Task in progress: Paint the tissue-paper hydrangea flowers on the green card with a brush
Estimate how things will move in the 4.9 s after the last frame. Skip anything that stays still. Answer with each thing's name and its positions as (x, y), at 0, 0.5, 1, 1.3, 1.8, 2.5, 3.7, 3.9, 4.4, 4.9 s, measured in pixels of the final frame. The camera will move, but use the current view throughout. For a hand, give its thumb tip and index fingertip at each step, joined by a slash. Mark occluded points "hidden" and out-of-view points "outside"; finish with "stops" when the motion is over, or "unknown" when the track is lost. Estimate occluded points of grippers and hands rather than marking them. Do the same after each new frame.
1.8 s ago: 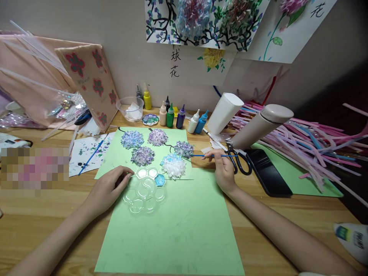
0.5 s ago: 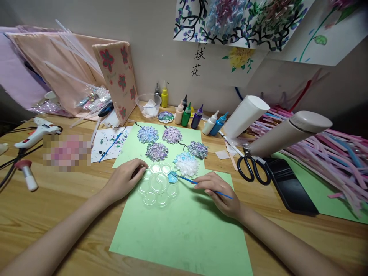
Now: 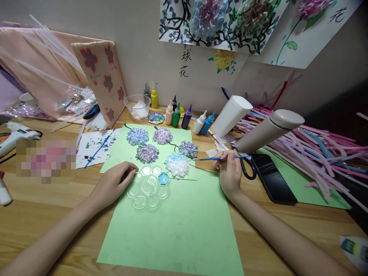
thin blue paintbrush: (221, 159) (221, 159) (221, 160) (223, 164) (198, 195) (192, 191) (219, 163) stops
right hand: (231, 153)/(223, 159) (229, 154)/(221, 161) (231, 156)/(221, 163) (233, 160)/(222, 165) (201, 201)/(189, 197) (195, 194)/(184, 190) (228, 157)/(219, 164) (225, 158)/(217, 164) (224, 156)/(216, 161) (230, 156)/(219, 161)

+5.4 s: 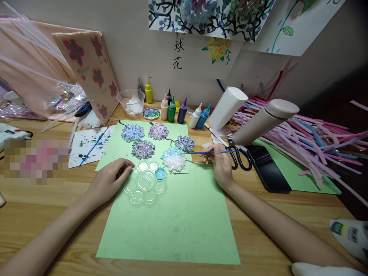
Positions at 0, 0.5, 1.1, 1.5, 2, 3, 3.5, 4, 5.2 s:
thin blue paintbrush: (213, 152) (211, 151) (211, 150) (213, 150) (214, 155) (210, 164) (205, 158) (207, 156) (208, 162)
right hand: (216, 147)/(208, 152) (213, 146)/(208, 150) (215, 144)/(209, 149) (222, 143)/(214, 151) (218, 152)/(210, 157) (217, 164)/(206, 168) (211, 153)/(203, 158) (215, 151)/(207, 157) (212, 158)/(206, 159)

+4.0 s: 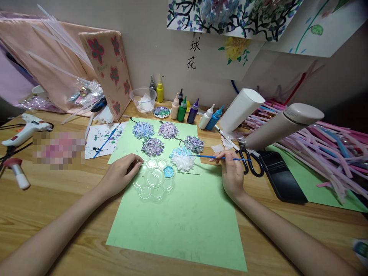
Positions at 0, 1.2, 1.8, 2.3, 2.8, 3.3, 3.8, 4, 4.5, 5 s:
thin blue paintbrush: (217, 157) (219, 164) (205, 182) (205, 180) (220, 170) (216, 167) (204, 187) (202, 189) (204, 193) (224, 168)
right hand: (226, 153)/(217, 158) (222, 160)/(216, 161) (206, 184)/(198, 183) (207, 181)/(199, 181) (223, 170)/(213, 172) (222, 167)/(212, 170) (207, 190)/(194, 190) (202, 194)/(191, 191) (204, 199)/(192, 192) (231, 171)/(214, 172)

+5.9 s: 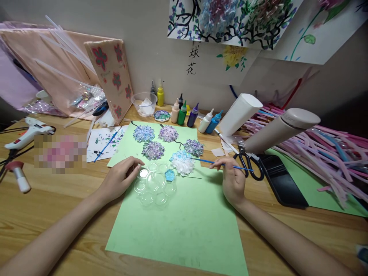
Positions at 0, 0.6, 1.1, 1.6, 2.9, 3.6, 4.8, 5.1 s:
thin blue paintbrush: (220, 164) (213, 165) (205, 187) (203, 184) (218, 158) (219, 159) (221, 176) (204, 189)
right hand: (226, 162)/(213, 167) (217, 165)/(205, 169) (209, 190)/(197, 188) (204, 187)/(194, 185) (224, 151)/(216, 159) (222, 152)/(216, 159) (219, 176)/(211, 175) (203, 194)/(193, 192)

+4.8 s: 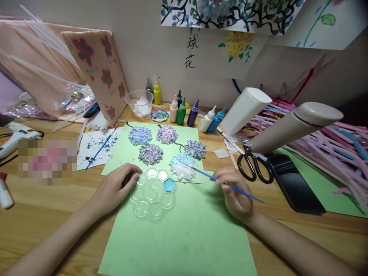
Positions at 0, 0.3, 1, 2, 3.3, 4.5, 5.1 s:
thin blue paintbrush: (228, 185) (208, 200) (203, 199) (228, 167) (205, 210) (229, 158) (228, 159)
right hand: (226, 184)/(216, 183) (209, 207)/(196, 203) (203, 205)/(191, 202) (235, 162)/(222, 168) (203, 214)/(193, 207) (237, 149)/(226, 160) (238, 151)/(226, 161)

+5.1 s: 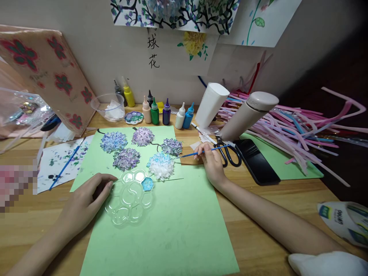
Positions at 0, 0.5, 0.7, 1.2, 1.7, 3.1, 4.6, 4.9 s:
thin blue paintbrush: (199, 153) (202, 152) (200, 152) (203, 153) (201, 152) (180, 195) (178, 195) (201, 184)
right hand: (205, 143)/(198, 155) (206, 143)/(199, 155) (204, 143)/(198, 155) (206, 144)/(199, 156) (204, 144)/(197, 156) (180, 199)/(170, 199) (176, 197)/(166, 199) (196, 182)/(185, 183)

